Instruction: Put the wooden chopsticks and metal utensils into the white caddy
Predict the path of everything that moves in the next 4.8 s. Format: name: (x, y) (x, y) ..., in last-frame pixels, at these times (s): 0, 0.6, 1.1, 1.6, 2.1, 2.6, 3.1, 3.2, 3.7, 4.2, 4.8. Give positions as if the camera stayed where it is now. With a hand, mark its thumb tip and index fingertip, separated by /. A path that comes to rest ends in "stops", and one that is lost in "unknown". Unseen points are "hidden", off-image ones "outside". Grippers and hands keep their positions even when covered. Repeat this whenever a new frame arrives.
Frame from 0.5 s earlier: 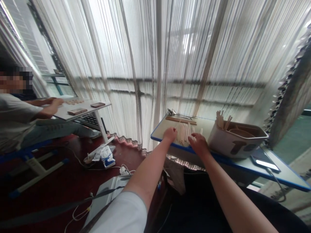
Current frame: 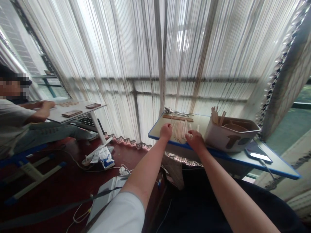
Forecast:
light wooden chopstick: (187, 129) (226, 115) (261, 106) (230, 117) (226, 117) hidden hidden hidden hidden hidden hidden
light wooden chopstick: hidden hidden hidden hidden hidden hidden hidden hidden (190, 131) (190, 131) (251, 103)
left hand: (170, 125)/(171, 125) (214, 130)/(215, 126) (222, 131)/(208, 118) (231, 135)/(218, 120) (225, 132)/(214, 120) (222, 133)/(209, 121) (174, 127)/(170, 127) (173, 128)/(170, 128) (176, 130)/(174, 129) unknown
right hand: (187, 134)/(188, 132) (227, 108)/(221, 109) (287, 89)/(281, 94) (231, 103)/(225, 110) (226, 112)/(227, 107) (223, 117)/(225, 110) (191, 130)/(188, 127) (187, 130)/(184, 128) (189, 129)/(188, 127) (191, 129)/(190, 127) (251, 102)/(245, 106)

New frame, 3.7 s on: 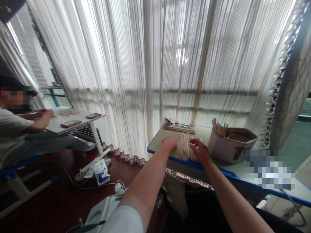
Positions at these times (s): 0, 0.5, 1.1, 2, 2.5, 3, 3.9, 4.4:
light wooden chopstick: (191, 146) (191, 146) (255, 120) (233, 131) (232, 133) hidden hidden hidden
right hand: (191, 144)/(190, 142) (193, 143)/(191, 142) (256, 119)/(249, 122) (230, 121)/(227, 124) (237, 134)/(232, 132) (231, 131)/(228, 133) (218, 126)/(222, 120) unknown

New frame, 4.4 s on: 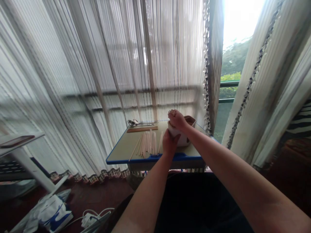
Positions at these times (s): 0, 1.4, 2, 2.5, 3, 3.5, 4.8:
light wooden chopstick: hidden hidden hidden (159, 141) (159, 141) (160, 142) (190, 110)
left hand: (179, 135)/(170, 128) (180, 135)/(170, 128) (138, 147)/(133, 147) (135, 150)/(133, 151) (136, 150)/(136, 149) (136, 143)/(135, 145) (178, 130)/(173, 124)

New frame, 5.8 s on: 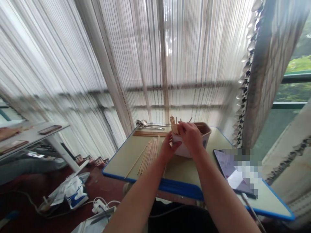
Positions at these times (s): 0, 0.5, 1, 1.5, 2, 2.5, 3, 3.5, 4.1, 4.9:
light wooden chopstick: (137, 161) (137, 161) (137, 161) (138, 155) (141, 151) (162, 145) (192, 124) (177, 123) hidden hidden
left hand: (180, 142)/(174, 130) (181, 141)/(174, 129) (156, 132)/(156, 134) (140, 154)/(138, 156) (141, 148)/(141, 152) (166, 147)/(168, 144) (173, 140)/(166, 131) (173, 141)/(167, 133) (170, 141)/(166, 135) (141, 155)/(139, 155)
right hand: (179, 125)/(178, 122) (183, 127)/(180, 125) (181, 131)/(179, 129) (171, 137)/(169, 130) (172, 137)/(169, 132) (169, 140)/(168, 140) (194, 123)/(195, 121) (177, 129)/(176, 131) (177, 129)/(176, 126) (170, 139)/(169, 133)

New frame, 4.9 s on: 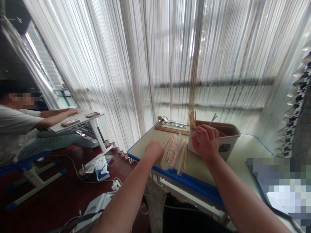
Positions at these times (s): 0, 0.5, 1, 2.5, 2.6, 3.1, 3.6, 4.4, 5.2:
light wooden chopstick: hidden hidden hidden (161, 141) (161, 141) (164, 145) (165, 144) (221, 123) (207, 125)
left hand: (162, 147)/(159, 147) (161, 145)/(160, 148) (172, 142)/(175, 139) (163, 141)/(162, 141) (163, 141)/(162, 142) (169, 138)/(169, 138) (170, 140)/(170, 140) (166, 133)/(165, 135) (166, 141)/(166, 141)
right hand: (195, 134)/(194, 129) (193, 137)/(191, 132) (186, 141)/(186, 135) (200, 131)/(199, 127) (197, 134)/(195, 129) (178, 145)/(180, 150) (179, 138)/(178, 142) (233, 123)/(228, 126) (211, 124)/(207, 125)

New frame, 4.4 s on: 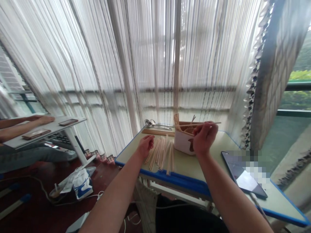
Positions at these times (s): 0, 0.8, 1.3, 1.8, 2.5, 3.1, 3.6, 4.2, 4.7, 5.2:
light wooden chopstick: (199, 124) (189, 126) (190, 122) hidden hidden hidden hidden hidden hidden hidden
light wooden chopstick: hidden hidden hidden (154, 149) (159, 137) (174, 136) (187, 130) (197, 123) (185, 124) (180, 123)
left hand: (154, 136)/(154, 138) (154, 144)/(154, 144) (155, 144)/(154, 145) (154, 144)/(154, 146) (158, 138)/(157, 139) (163, 144)/(164, 149) (157, 136)/(156, 147) (180, 138)/(178, 128) (180, 139)/(180, 130) (181, 140)/(180, 131)
right hand: (208, 124)/(205, 126) (192, 125)/(190, 126) (189, 126)/(188, 125) (184, 128)/(185, 129) (166, 140)/(165, 140) (180, 129)/(179, 133) (193, 127)/(190, 129) (205, 120)/(203, 121) (185, 126)/(184, 126) (182, 130)/(180, 125)

